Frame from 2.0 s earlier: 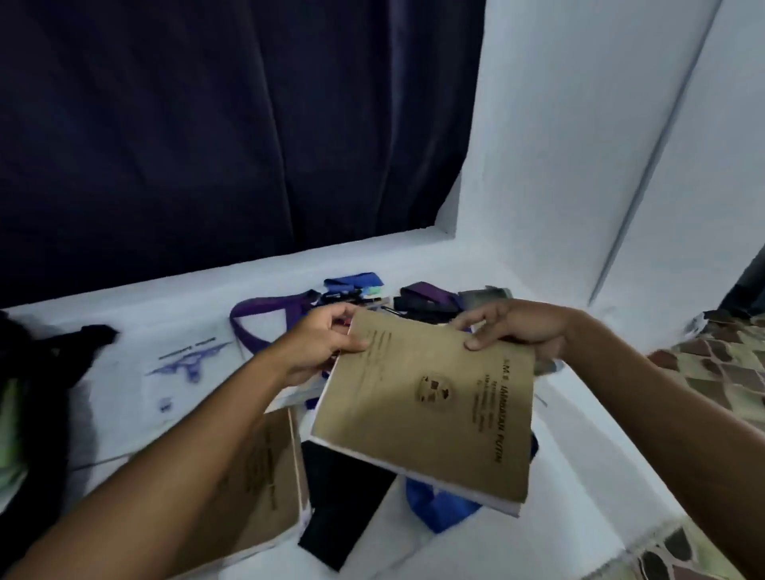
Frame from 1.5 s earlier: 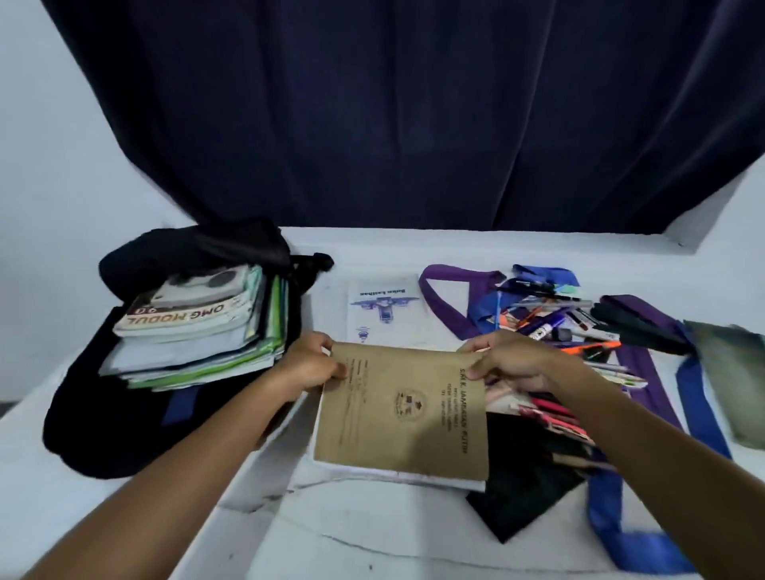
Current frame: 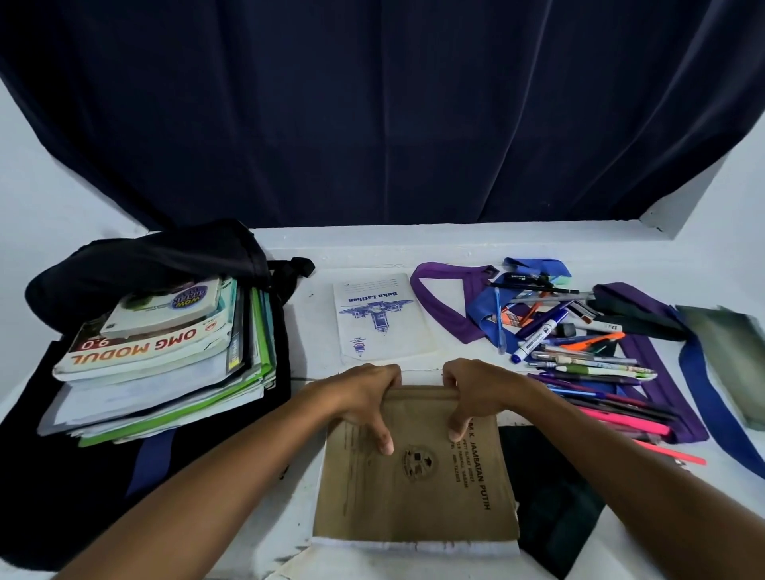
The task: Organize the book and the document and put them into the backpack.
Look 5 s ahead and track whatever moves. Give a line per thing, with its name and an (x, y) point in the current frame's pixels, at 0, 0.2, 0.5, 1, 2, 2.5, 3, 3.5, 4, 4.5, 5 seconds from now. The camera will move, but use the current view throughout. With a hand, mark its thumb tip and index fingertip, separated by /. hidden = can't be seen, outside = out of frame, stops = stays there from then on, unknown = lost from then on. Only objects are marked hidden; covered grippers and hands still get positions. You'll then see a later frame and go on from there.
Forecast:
stack of brown exercise books: (416, 466) (417, 467) (412, 420) (416, 323) (418, 371) (410, 367) (417, 350) (424, 279) (394, 381) (283, 421) (162, 363)
left hand: (391, 450)/(394, 394) (407, 438)/(397, 396) (386, 399)/(386, 383) (387, 338)/(386, 326) (409, 316)/(396, 307) (402, 363)/(385, 340) (413, 347)/(397, 339) (392, 311)/(381, 291) (347, 367)/(356, 319) (208, 294)/(196, 287) (76, 277)/(66, 259)
right hand: (451, 437)/(447, 393) (451, 431)/(443, 387) (427, 346)/(425, 308) (451, 322)/(431, 298) (447, 331)/(446, 309) (437, 331)/(435, 322) (442, 331)/(439, 326) (480, 272)/(457, 271) (545, 268)/(442, 350) (374, 473)/(311, 407) (188, 389)/(192, 364)

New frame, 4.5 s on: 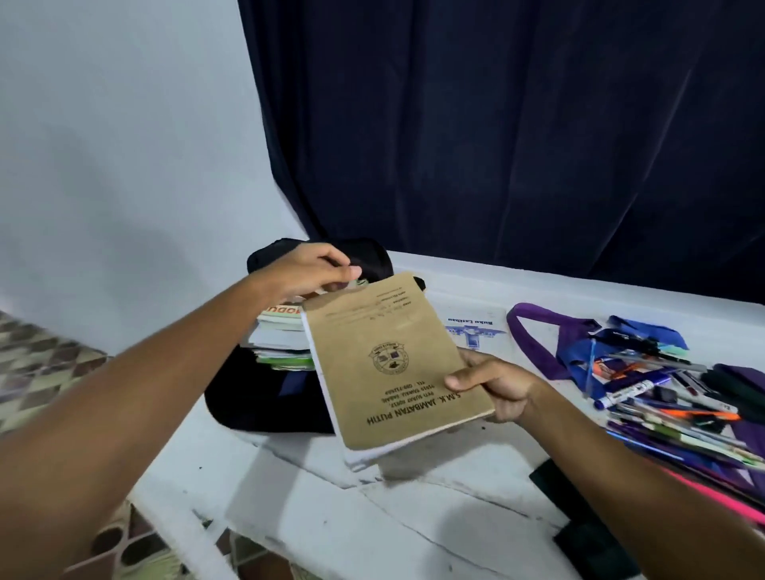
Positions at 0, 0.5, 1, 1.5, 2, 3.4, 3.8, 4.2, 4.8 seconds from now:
stack of brown exercise books: (392, 364) (343, 327) (331, 314) (335, 287) (328, 293) (312, 295) stops
white exercise book with blue print: (476, 335) (476, 335) (476, 335) (476, 335) (476, 335) (476, 335) (472, 339) (469, 334) (426, 261)
black backpack: (281, 377) (281, 377) (308, 352) (303, 320) (301, 318) (301, 312) stops
left hand: (366, 273)/(356, 269) (283, 254)/(279, 243) (316, 248)/(310, 248) (323, 222)/(307, 216) (323, 221)/(307, 217) (462, 306)/(450, 300) (467, 325)/(450, 328) (454, 317)/(440, 330) (354, 213)/(351, 212)
right hand: (449, 398)/(411, 363) (341, 327)/(336, 322) (310, 294)/(311, 302) (316, 268)/(314, 276) (302, 304)/(307, 282) (507, 337)/(499, 337) (517, 344)/(512, 344) (491, 335)/(490, 334) (465, 281)/(453, 258)

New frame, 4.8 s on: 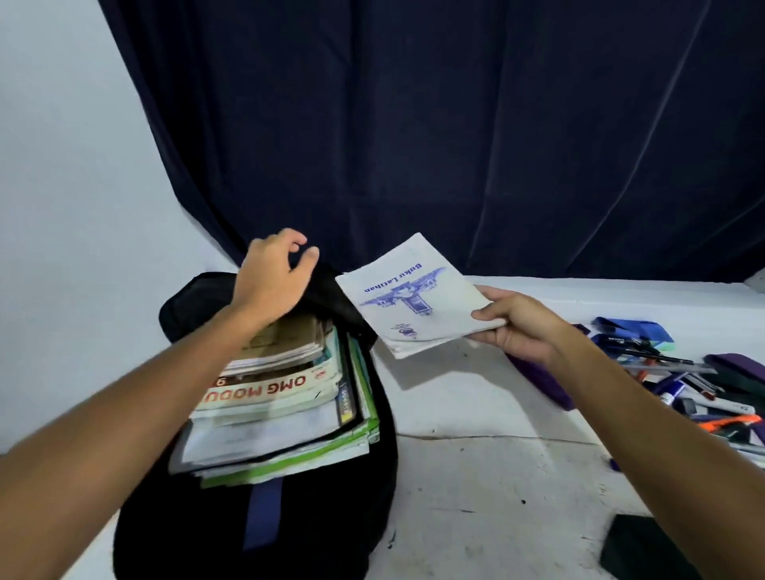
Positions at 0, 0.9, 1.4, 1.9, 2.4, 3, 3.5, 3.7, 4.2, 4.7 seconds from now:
white exercise book with blue print: (412, 297) (280, 335) (257, 334) (257, 331) (260, 340) (260, 340) hidden hidden hidden hidden
black backpack: (263, 442) (267, 418) (266, 408) (262, 398) (269, 395) (278, 385) (276, 437) (276, 437) (277, 433) (312, 430)
left hand: (314, 250)/(306, 246) (267, 261)/(244, 263) (273, 252)/(253, 253) (272, 258)/(255, 260) (172, 250)/(172, 271) (94, 247)/(157, 279) (107, 347)/(183, 394) (131, 360)/(150, 379) (182, 358)/(213, 379) (159, 362)/(235, 380)
right hand: (473, 321)/(452, 292) (321, 354)/(311, 339) (241, 356)/(255, 333) (231, 345)/(246, 323) (288, 277)/(286, 296) (381, 216)/(352, 260) (385, 311)/(362, 384) (377, 324)/(379, 354) (362, 350)/(370, 396) (398, 322)/(380, 373)

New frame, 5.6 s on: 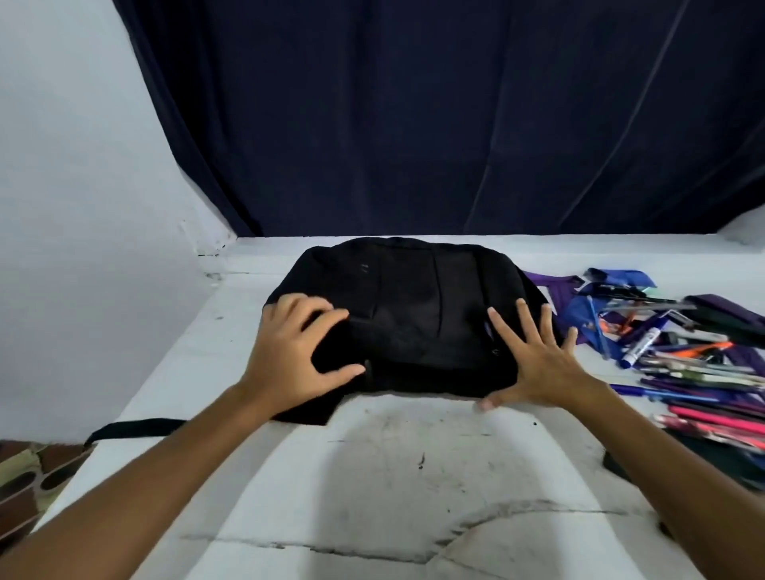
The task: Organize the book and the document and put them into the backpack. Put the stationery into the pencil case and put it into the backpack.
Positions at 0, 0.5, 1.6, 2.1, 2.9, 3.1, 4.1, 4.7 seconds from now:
black backpack: (406, 323) (409, 323) (361, 321) (368, 311) stops
translucent pencil case with blue zipper: hidden hidden hidden outside outside outside (747, 297) (614, 329)
left hand: (364, 365)/(342, 316) (273, 263)/(309, 286) (249, 248)/(262, 272) (557, 249)/(542, 236) outside outside (760, 269)/(761, 274) (645, 308)/(616, 304)
right hand: (478, 411)/(492, 308) (539, 288)/(510, 303) (456, 271)/(441, 291) (647, 290)/(628, 295) outside outside outside (682, 239)/(673, 292)

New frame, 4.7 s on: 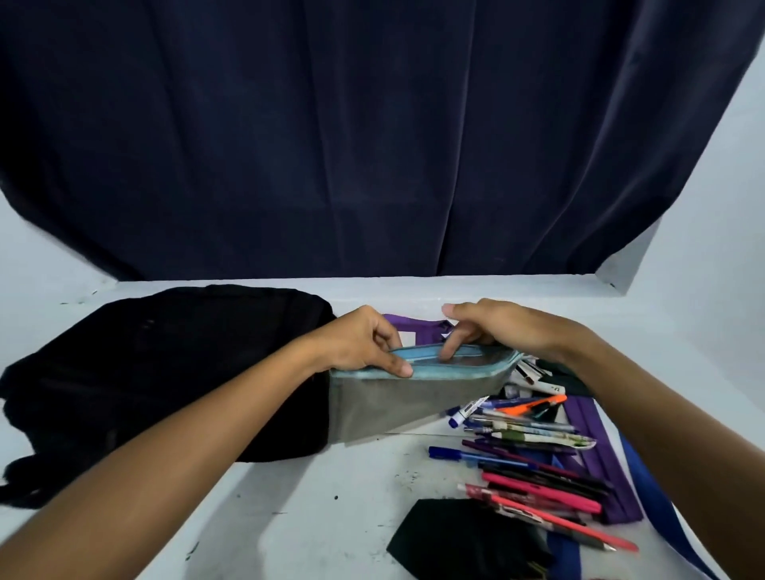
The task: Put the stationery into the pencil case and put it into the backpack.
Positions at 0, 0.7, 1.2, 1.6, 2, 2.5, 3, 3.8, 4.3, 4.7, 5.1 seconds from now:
translucent pencil case with blue zipper: (412, 392) (413, 384) (423, 388) (423, 412) (411, 415) (412, 422) (418, 430) (339, 483) (346, 488) (348, 493) (350, 499)
light blue pen: (443, 377) (443, 377) (443, 377) (443, 377) (440, 346) (436, 297) (404, 459) hidden hidden hidden hidden
blue pen with dark blue cap: (472, 457) (472, 457) (472, 457) (472, 457) (472, 457) (472, 457) (472, 457) (472, 457) (476, 455) (434, 396) (351, 471)
left hand: (416, 375)/(400, 369) (391, 399)/(396, 346) (389, 428)/(404, 334) (381, 437)/(394, 364) (398, 446)/(379, 381) (388, 468)/(381, 388) (385, 480)/(383, 389) (307, 568)/(301, 453) (313, 579)/(304, 454) (306, 579)/(312, 453) (307, 571)/(325, 459)
right hand: (440, 304)/(437, 359) (434, 420)/(421, 342) (447, 432)/(434, 332) (459, 336)/(455, 345) (441, 352)/(460, 358) (437, 276)/(444, 288) (406, 428)/(408, 418) (352, 468)/(350, 460) (440, 467)/(449, 450) (409, 370)/(419, 366) (320, 480)/(326, 469)

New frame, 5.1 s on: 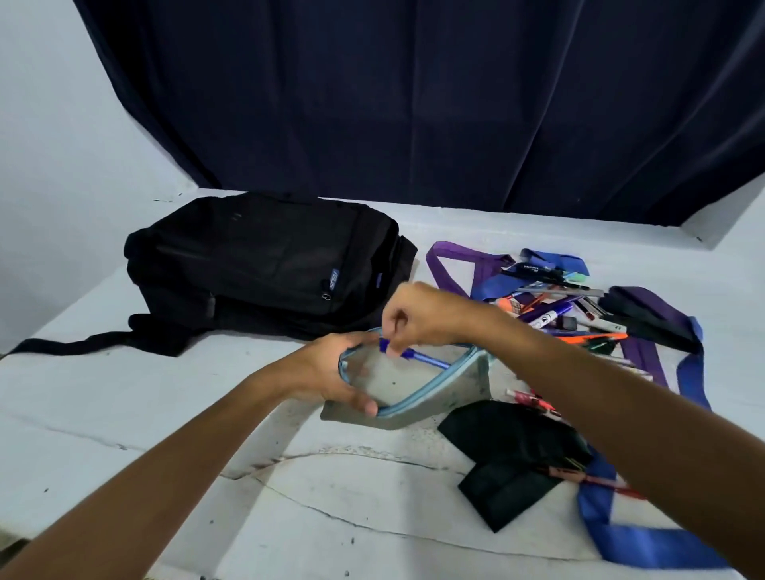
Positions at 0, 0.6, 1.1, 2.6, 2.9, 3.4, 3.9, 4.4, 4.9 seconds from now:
translucent pencil case with blue zipper: (409, 383) (421, 385) (440, 392) (439, 389) (443, 391) stops
blue pen with dark blue cap: (416, 355) (400, 406) (417, 413) (415, 414) (414, 417) (418, 422) (424, 423) stops
grey and white pen: (597, 435) (597, 435) (617, 445) (418, 402) (419, 402) (422, 406) (429, 406) stops
translucent red pen: (594, 481) (594, 481) (594, 481) (594, 481) (594, 481) (550, 478) (449, 317) hidden hidden
left hand: (378, 417)/(392, 345) (382, 423)/(395, 341) (404, 426)/(412, 342) (404, 423)/(415, 343) (406, 422)/(418, 342) (410, 429)/(417, 343) (412, 439)/(418, 344) stops
right hand: (390, 356)/(395, 348) (525, 363)/(517, 369) (556, 433)/(563, 415) (534, 386)/(538, 389) (568, 492)/(576, 468) (556, 482)/(567, 469) (452, 312)/(456, 308) (498, 311)/(485, 314) (553, 429)/(553, 418)

